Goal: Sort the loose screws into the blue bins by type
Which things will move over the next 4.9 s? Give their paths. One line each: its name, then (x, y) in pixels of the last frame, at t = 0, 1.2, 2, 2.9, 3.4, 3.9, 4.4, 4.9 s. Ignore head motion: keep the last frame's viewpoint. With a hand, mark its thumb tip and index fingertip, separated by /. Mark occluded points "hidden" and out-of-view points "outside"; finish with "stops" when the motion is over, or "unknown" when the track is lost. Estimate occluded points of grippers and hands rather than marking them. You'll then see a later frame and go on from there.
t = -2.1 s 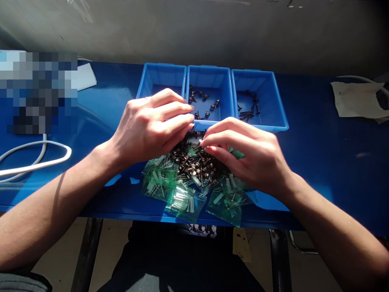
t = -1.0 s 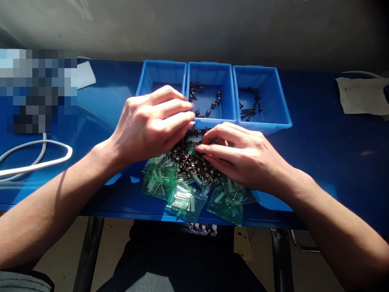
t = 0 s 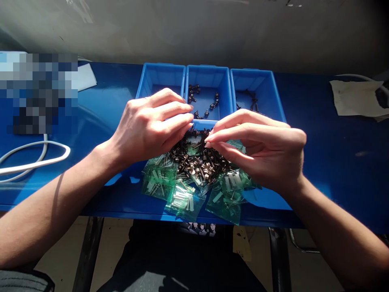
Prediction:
right hand: (215, 142)/(206, 147) (207, 148)/(201, 156) (211, 150)/(196, 147) (255, 98)/(251, 91) (211, 148)/(205, 150) (205, 150)/(203, 158) (221, 131)/(225, 134) (217, 146)/(203, 139)

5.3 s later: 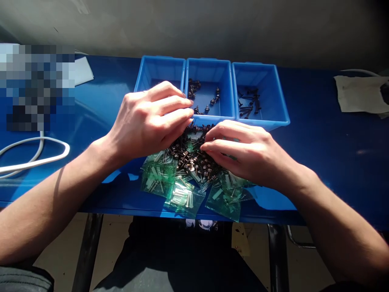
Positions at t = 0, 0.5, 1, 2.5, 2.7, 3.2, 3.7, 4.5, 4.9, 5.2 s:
long dark screw: hidden (200, 140) (209, 129) hidden hidden hidden hidden hidden hidden hidden
right hand: (209, 149)/(203, 155) (218, 141)/(204, 147) (223, 130)/(218, 136) (267, 86)/(267, 75) (238, 115)/(226, 113) (218, 139)/(216, 144) (220, 137)/(205, 134) (239, 110)/(242, 99) (210, 144)/(199, 138) (210, 142)/(202, 145)

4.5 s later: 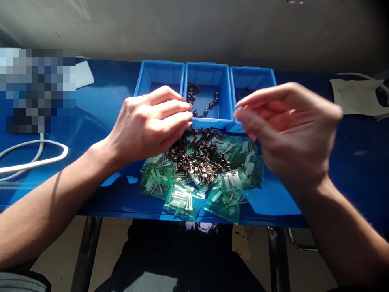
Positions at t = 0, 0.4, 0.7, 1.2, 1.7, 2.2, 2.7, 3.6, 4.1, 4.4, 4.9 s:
small dark screw: hidden hidden hidden hidden hidden hidden hidden hidden (216, 150) (247, 107) hidden
right hand: (237, 113)/(240, 103) (209, 147)/(198, 140) (209, 145)/(201, 148) (215, 141)/(221, 137) (214, 153)/(196, 132) (196, 165)/(197, 170) (214, 142)/(223, 141) (206, 154)/(196, 158) (212, 147)/(217, 128) (250, 97)/(256, 86) (211, 153)/(201, 149)

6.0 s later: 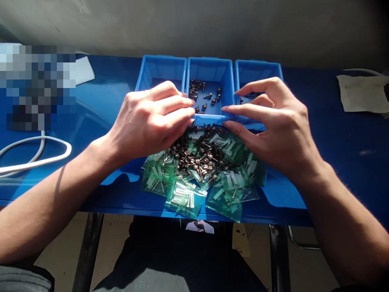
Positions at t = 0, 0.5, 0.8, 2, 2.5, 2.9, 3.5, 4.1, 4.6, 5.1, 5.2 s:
right hand: (227, 120)/(222, 111) (229, 122)/(222, 120) (211, 155)/(201, 147) (198, 160)/(190, 159) (212, 139)/(211, 143) (276, 86)/(263, 70) (204, 149)/(202, 153) (244, 118)/(233, 116) (213, 145)/(207, 142) (217, 136)/(213, 135) (217, 137)/(210, 140)

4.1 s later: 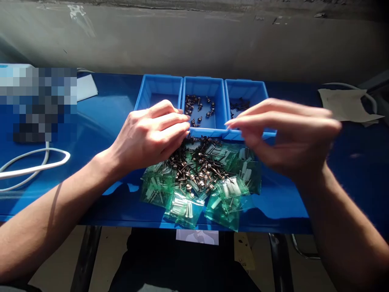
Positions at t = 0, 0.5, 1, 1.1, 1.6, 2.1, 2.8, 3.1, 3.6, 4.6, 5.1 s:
small dark screw: hidden hidden hidden hidden hidden hidden (213, 161) (223, 131) hidden hidden hidden
right hand: (234, 133)/(224, 131) (208, 157)/(201, 155) (211, 149)/(207, 149) (211, 150)/(204, 154) (241, 119)/(230, 110) (208, 159)/(205, 164) (207, 165)/(215, 162) (214, 145)/(217, 127) (203, 173)/(197, 174) (200, 173)/(195, 178) (214, 146)/(208, 135)

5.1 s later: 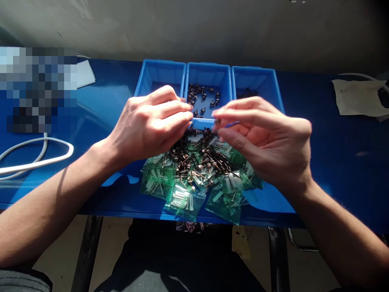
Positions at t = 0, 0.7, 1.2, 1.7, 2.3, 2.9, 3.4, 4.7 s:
right hand: (218, 136)/(213, 123) (209, 149)/(198, 151) (256, 96)/(256, 78) (229, 122)/(220, 123) (208, 153)/(201, 156) (207, 149)/(201, 153) (213, 148)/(222, 142) (201, 158)/(195, 160)

